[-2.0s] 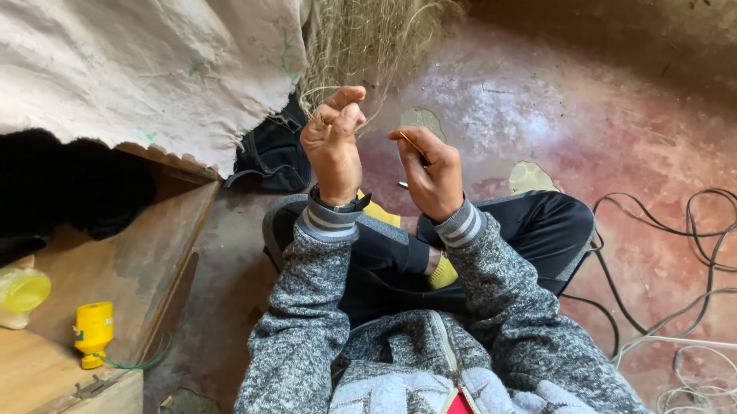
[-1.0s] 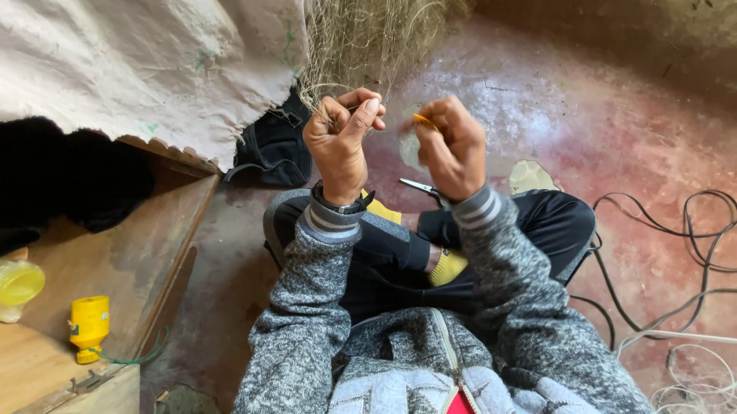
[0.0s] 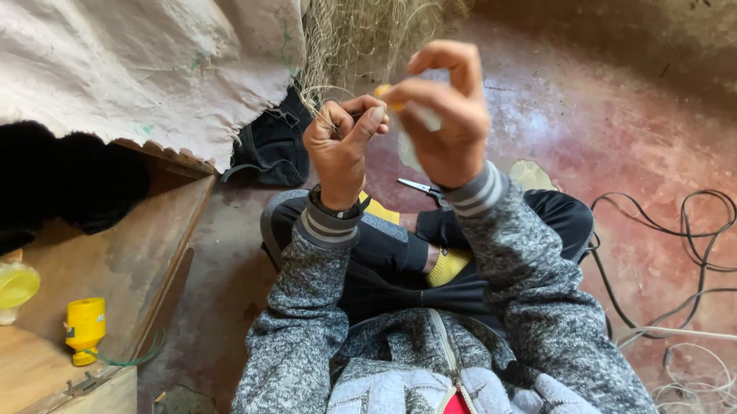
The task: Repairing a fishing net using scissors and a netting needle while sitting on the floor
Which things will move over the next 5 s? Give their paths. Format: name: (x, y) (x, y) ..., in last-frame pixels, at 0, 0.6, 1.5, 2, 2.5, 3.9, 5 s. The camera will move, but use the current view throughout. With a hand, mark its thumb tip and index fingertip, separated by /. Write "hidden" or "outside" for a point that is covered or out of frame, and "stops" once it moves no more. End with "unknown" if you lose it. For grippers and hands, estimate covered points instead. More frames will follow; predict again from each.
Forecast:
orange netting needle: (394, 99) (407, 92) (402, 94) (400, 98) (393, 140) (468, 129) (446, 179)
pale mesh fishing net: (365, 44) (371, 43) (368, 45) (369, 46) (366, 45) (369, 48) (386, 48)
left hand: (377, 112)/(351, 139) (376, 111)/(350, 137) (375, 112)/(349, 137) (373, 113)/(348, 138) (373, 114)/(348, 137) (381, 111)/(354, 147) (400, 119)/(362, 149)
right hand: (391, 102)/(388, 93) (417, 84)/(404, 84) (406, 87)/(398, 89) (407, 91)/(396, 93) (392, 127)/(388, 130) (436, 118)/(425, 120) (413, 185)/(398, 188)

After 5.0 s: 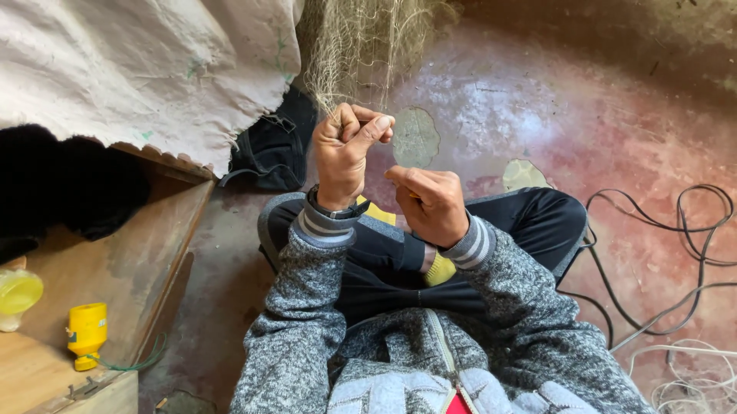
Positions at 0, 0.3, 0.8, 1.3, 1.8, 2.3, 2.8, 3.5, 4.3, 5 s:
orange netting needle: (431, 172) (427, 184) (462, 166) (441, 136) (364, 126) (376, 135) (427, 125) (439, 83) (418, 80) (382, 92)
pale mesh fishing net: (368, 48) (370, 46) (370, 51) (363, 53) (356, 53) (360, 55) (358, 56) (352, 55) (351, 57) (339, 61)
left hand: (385, 116)/(350, 146) (376, 116)/(358, 139) (343, 117)/(356, 126) (333, 119)/(345, 115) (332, 123)/(345, 123) (337, 124)/(350, 126) (344, 131)/(344, 128) (343, 137)/(322, 135) (356, 127)/(349, 111) (349, 125)/(347, 122)
right hand: (400, 180)/(386, 183) (406, 170)/(396, 166) (450, 157)/(431, 156) (424, 131)/(416, 131) (367, 120)/(367, 121) (367, 135)/(363, 132) (425, 130)/(419, 125) (440, 70)/(445, 69) (416, 69)/(421, 67) (377, 94)/(360, 82)

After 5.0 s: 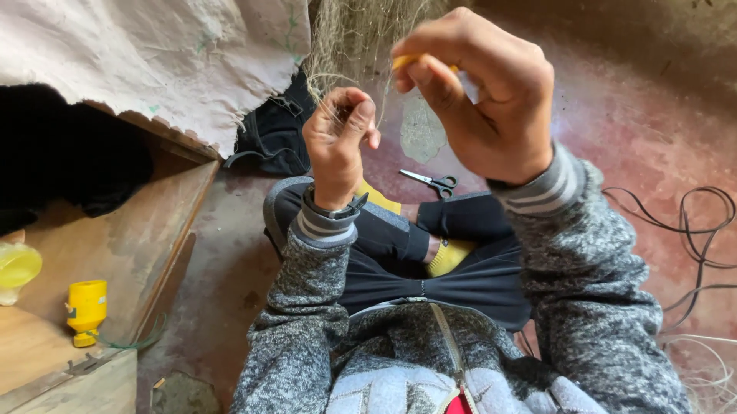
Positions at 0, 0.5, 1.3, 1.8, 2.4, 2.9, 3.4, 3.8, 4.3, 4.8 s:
orange netting needle: (421, 62) (392, 93) (405, 104) (400, 113) (402, 76) (405, 90) (393, 66) (382, 54) (397, 59) (401, 60)
pale mesh fishing net: (363, 37) (372, 37) (370, 39) (369, 39) (357, 41) (356, 42) (339, 43) (332, 45) (338, 47) (342, 49)
left hand: (369, 105)/(367, 103) (363, 104)/(363, 102) (362, 106)/(362, 104) (357, 108)/(364, 108) (359, 104)/(362, 102) (335, 105)/(353, 117) (328, 104)/(343, 116) (327, 107)/(342, 116) (334, 115)/(349, 126) (335, 115)/(347, 128)
right hand: (419, 63)/(397, 53) (399, 87)/(396, 88) (397, 99)/(397, 99) (386, 114)/(391, 99) (402, 71)/(407, 80) (395, 101)/(399, 93) (385, 67)/(381, 74) (371, 50)/(370, 58) (385, 53)/(381, 61) (386, 55)/(383, 61)

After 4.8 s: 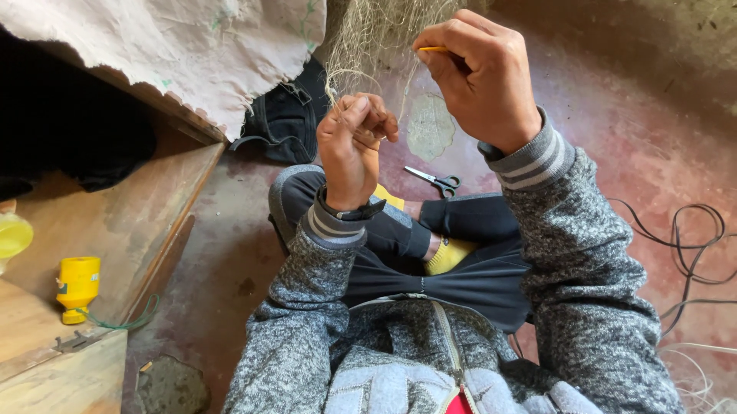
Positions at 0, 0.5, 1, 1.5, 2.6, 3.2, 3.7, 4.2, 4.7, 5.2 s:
orange netting needle: (435, 49) (435, 49) (436, 48) (436, 49) (440, 58) (414, 140) (394, 202) (532, 125) (554, 88) (527, 119)
pale mesh fishing net: (375, 34) (375, 32) (377, 32) (378, 33) (382, 31) (404, 29) (426, 37) (435, 39) (439, 37) (419, 34)
left hand: (362, 102)/(372, 116) (361, 105)/(369, 120) (364, 104)/(372, 118) (368, 109)/(376, 123) (372, 110)/(367, 141) (377, 103)/(397, 89) (382, 99)/(395, 120) (394, 99)/(397, 120) (402, 101)/(406, 117) (406, 104)/(414, 110)
right hand: (421, 43)/(417, 49) (421, 42)/(418, 50) (422, 42)/(419, 50) (422, 42)/(419, 51) (430, 54)/(426, 60) (398, 98)/(398, 95) (395, 192)/(391, 186) (532, 116)/(515, 118) (561, 78)/(538, 80) (538, 106)/(511, 102)

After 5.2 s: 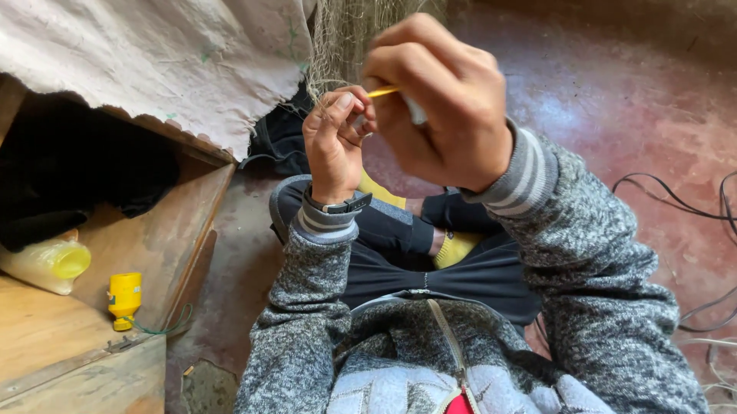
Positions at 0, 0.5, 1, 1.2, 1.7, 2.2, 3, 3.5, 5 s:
orange netting needle: (385, 91) (282, 176) (296, 192) (310, 198) (340, 205) (448, 99) (404, 96) (400, 99) (411, 116)
pale mesh fishing net: (348, 37) (389, 38) (393, 38) (386, 36) (389, 38) (396, 32) (395, 27) (394, 23) (378, 35)
left hand: (350, 101)/(360, 105) (369, 89)/(381, 95) (362, 96)/(376, 109) (351, 92)/(359, 103) (345, 92)/(353, 105) (353, 94)/(363, 102) (356, 97)/(364, 106) stops
right hand: (383, 77)/(371, 78) (288, 159)/(300, 158) (304, 180)/(310, 173) (317, 187)/(322, 179) (343, 189)/(348, 185) (444, 95)/(414, 67) (401, 91)/(390, 90) (388, 95)/(380, 97) (384, 116)/(376, 103)

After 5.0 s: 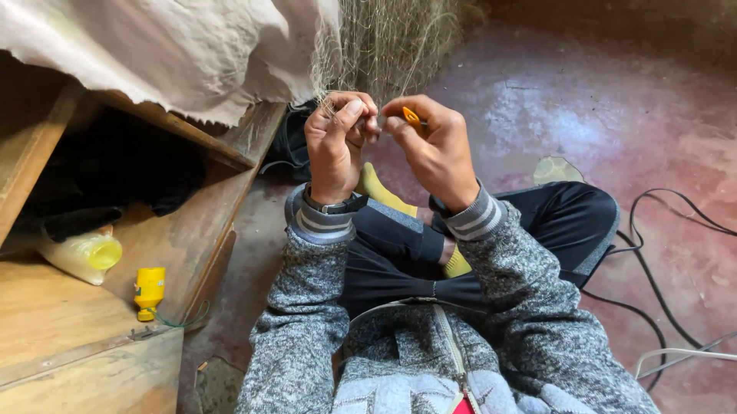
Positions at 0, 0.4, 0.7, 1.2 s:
orange netting needle: (413, 120) (415, 113) (415, 115) (429, 85)
left hand: (358, 103)/(366, 113) (348, 102)/(359, 110) (349, 104)/(357, 112) (347, 110)/(352, 119)
right hand: (388, 119)/(381, 108) (389, 114)/(382, 114) (390, 119)/(382, 120) (401, 93)/(396, 100)

